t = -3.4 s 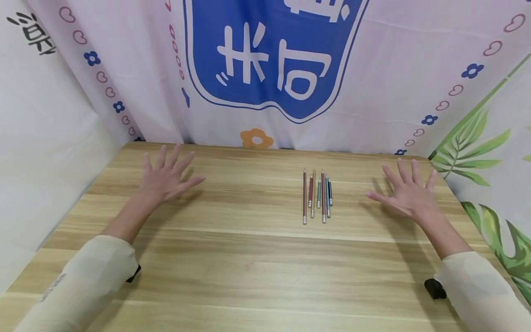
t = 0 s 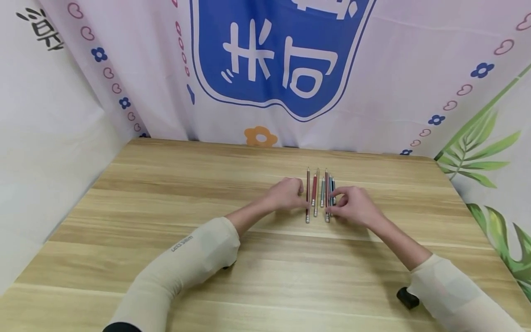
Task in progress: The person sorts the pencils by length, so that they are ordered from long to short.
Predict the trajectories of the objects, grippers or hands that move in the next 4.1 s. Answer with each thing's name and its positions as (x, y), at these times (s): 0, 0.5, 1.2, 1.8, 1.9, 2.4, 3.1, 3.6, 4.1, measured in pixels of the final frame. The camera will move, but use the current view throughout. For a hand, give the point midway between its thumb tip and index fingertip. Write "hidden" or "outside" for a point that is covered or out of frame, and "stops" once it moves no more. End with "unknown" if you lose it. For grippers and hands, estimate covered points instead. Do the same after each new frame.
long red striped pencil: (308, 196) (308, 195) (295, 189) (279, 186) (278, 187) (275, 185) (269, 180) (259, 175) (251, 175)
long red striped pencil: (327, 196) (327, 196) (327, 196) (325, 194) (326, 194) (321, 189) (327, 181) (320, 179) (307, 181)
left hand: (297, 203) (301, 205) (282, 200) (268, 197) (267, 197) (264, 196) (260, 190) (248, 188) (240, 188)
right hand: (321, 203) (318, 203) (318, 208) (316, 211) (317, 212) (320, 212) (324, 199) (319, 199) (311, 198)

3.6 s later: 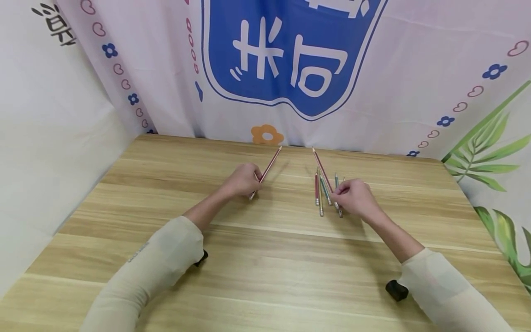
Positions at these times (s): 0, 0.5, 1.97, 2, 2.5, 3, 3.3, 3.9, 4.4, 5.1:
long red striped pencil: (265, 173) (257, 173) (213, 175) (212, 176) (198, 176) (186, 180) stops
long red striped pencil: (327, 179) (314, 180) (299, 178) (299, 178) (290, 179) (282, 181) (276, 182) (272, 179) (263, 179) (253, 180)
left hand: (254, 186) (247, 186) (204, 185) (203, 185) (189, 186) (177, 187) (174, 189) (177, 179) stops
right hand: (326, 198) (317, 197) (298, 193) (298, 193) (289, 192) (280, 193) (274, 193) (269, 189) (261, 189) (250, 189)

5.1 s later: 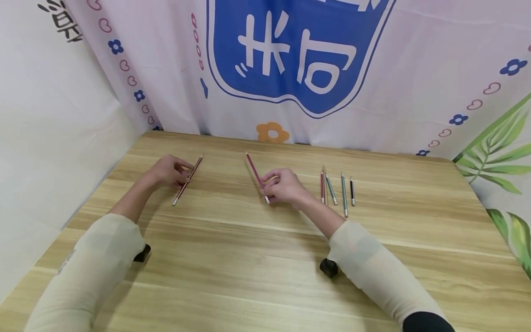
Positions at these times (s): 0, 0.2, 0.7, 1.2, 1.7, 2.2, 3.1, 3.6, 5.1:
long red striped pencil: (257, 178) (255, 179) (247, 179) (240, 179) (227, 178) (220, 178) (211, 178) stops
right hand: (254, 188) (251, 188) (243, 189) (235, 188) (221, 189) (214, 188) (204, 185) stops

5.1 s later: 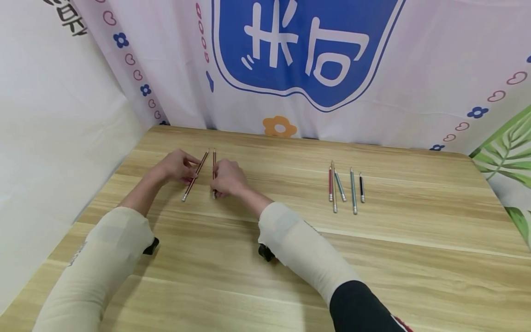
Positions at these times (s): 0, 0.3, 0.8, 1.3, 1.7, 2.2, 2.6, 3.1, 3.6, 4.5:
left hand: (192, 170) (191, 169) (191, 169) (191, 170) (191, 169) (191, 169) (191, 169) (193, 168) (200, 162) (238, 164)
right hand: (207, 180) (203, 178) (197, 180) (196, 180) (195, 181) (195, 181) (199, 181) (211, 181) (225, 182) (260, 181)

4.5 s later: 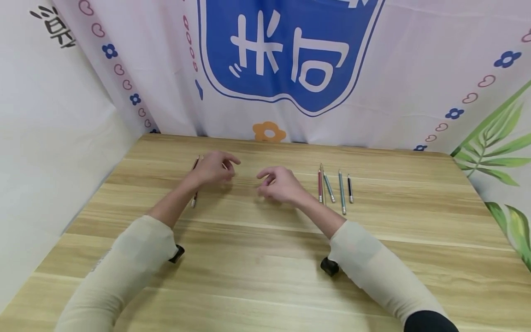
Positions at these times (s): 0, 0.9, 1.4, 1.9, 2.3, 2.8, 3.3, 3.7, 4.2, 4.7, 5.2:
short red pencil: (319, 185) (319, 185) (319, 185) (319, 185) (319, 185) (319, 185) (317, 180) (315, 175) (309, 173) (309, 183) (309, 183)
left hand: (228, 169) (258, 175) (267, 178) (283, 183) (295, 187) (312, 195) (318, 203) (308, 201) (306, 204) (302, 204) (299, 202)
right hand: (250, 185) (277, 182) (287, 181) (302, 178) (311, 178) (320, 181) (327, 182) (330, 183) (333, 184) (333, 185) (337, 188)

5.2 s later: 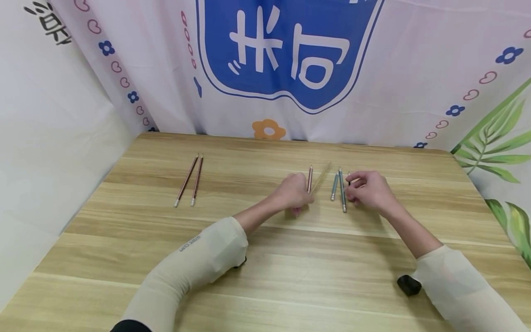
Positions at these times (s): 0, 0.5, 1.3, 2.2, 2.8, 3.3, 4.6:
yellow pencil: (318, 184) (305, 173) (287, 161) (281, 162) (277, 162) (270, 159) (248, 168)
long teal pencil: (343, 190) (343, 191) (342, 190) (344, 188) (340, 184) (331, 183) (315, 181)
left hand: (299, 201) (293, 194) (278, 186) (267, 185) (265, 178) (257, 181) (238, 178)
right hand: (337, 187) (337, 190) (334, 191) (335, 188) (330, 184) (321, 183) (305, 182)

